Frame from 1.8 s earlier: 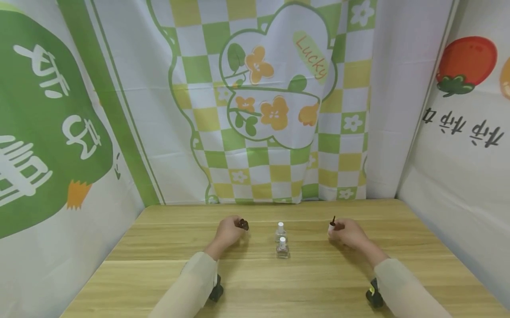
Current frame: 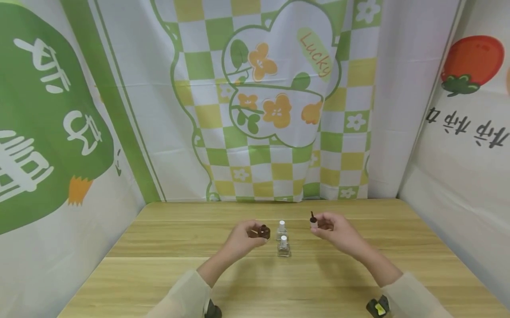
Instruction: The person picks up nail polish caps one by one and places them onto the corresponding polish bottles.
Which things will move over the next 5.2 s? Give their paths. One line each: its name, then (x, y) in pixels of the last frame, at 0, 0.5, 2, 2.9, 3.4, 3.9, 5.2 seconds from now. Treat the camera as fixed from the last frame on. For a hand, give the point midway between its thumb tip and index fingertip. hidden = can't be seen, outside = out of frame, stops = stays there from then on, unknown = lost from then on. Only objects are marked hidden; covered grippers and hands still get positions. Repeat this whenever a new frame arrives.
dark red nail polish bottle: (265, 232) (269, 237) (277, 246) (278, 248) (282, 250) (285, 251) (285, 253)
white nail polish brush cap: (314, 223) (307, 227) (303, 234) (302, 236) (300, 236) (297, 236) (290, 239)
left hand: (260, 234) (264, 238) (273, 247) (275, 249) (277, 250) (280, 252) (280, 254)
right hand: (303, 225) (297, 229) (291, 236) (291, 237) (289, 237) (286, 237) (279, 240)

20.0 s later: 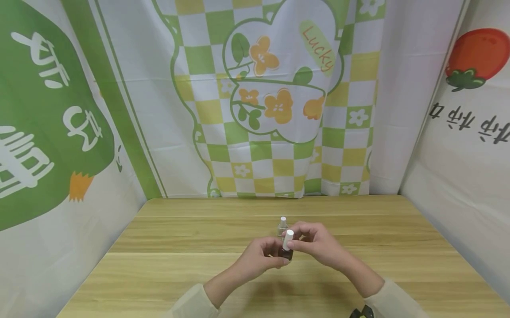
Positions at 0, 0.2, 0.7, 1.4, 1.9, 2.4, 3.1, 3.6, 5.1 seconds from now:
dark red nail polish bottle: (287, 254) (287, 254) (286, 254) (287, 256) (287, 259) (286, 264) (287, 266) (287, 269) (284, 271)
white nail polish brush cap: (288, 239) (288, 239) (287, 239) (287, 242) (287, 247) (286, 252) (287, 254) (287, 257) (284, 260)
left hand: (281, 253) (281, 253) (281, 252) (283, 255) (283, 260) (282, 262) (281, 264) (281, 268) (278, 271)
right hand: (279, 240) (278, 240) (277, 240) (278, 242) (277, 246) (277, 251) (278, 253) (279, 256) (275, 258)

